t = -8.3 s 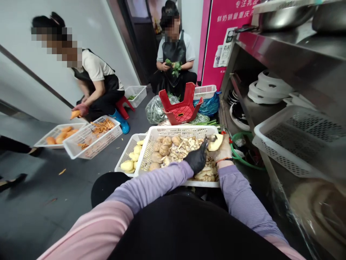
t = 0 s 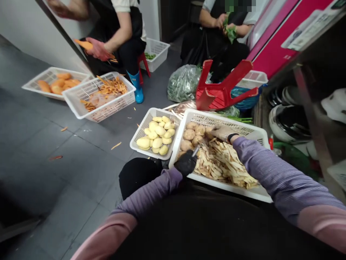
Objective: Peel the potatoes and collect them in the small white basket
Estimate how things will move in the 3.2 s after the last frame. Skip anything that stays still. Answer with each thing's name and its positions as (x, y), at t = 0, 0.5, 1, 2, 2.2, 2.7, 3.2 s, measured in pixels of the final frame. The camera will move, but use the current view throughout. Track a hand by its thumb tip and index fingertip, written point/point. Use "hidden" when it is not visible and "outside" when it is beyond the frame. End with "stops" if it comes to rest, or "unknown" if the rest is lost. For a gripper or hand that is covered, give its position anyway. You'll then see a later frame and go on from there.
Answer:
metal vegetable peeler: hidden (191, 137) (192, 141) (238, 166) (240, 159) (239, 157) (253, 161)
oblong potato: hidden (209, 157) (204, 153) (268, 178) (274, 174) (276, 168) (300, 180)
right hand: (208, 133)/(210, 135) (222, 164)/(217, 154) (198, 152)/(202, 150) (238, 175)/(244, 160) (244, 170)/(250, 156) (243, 165)/(252, 152) (250, 173)/(265, 157)

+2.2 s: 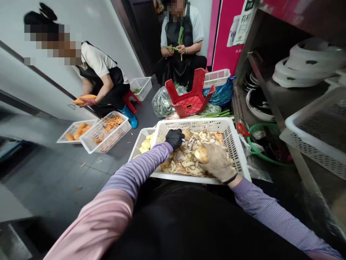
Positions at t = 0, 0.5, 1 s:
left hand: (184, 140)/(184, 140) (186, 134)/(187, 134) (189, 134)/(190, 134)

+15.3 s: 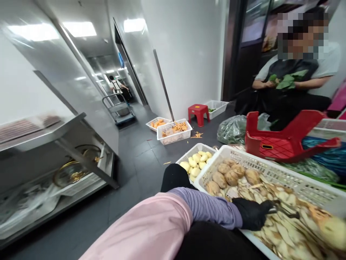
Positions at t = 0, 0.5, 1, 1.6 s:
oblong potato: hidden (339, 232) (323, 226) (327, 221)
left hand: (264, 224)/(273, 204) (268, 213)/(267, 203) (264, 207)/(268, 201) (267, 200)/(270, 195)

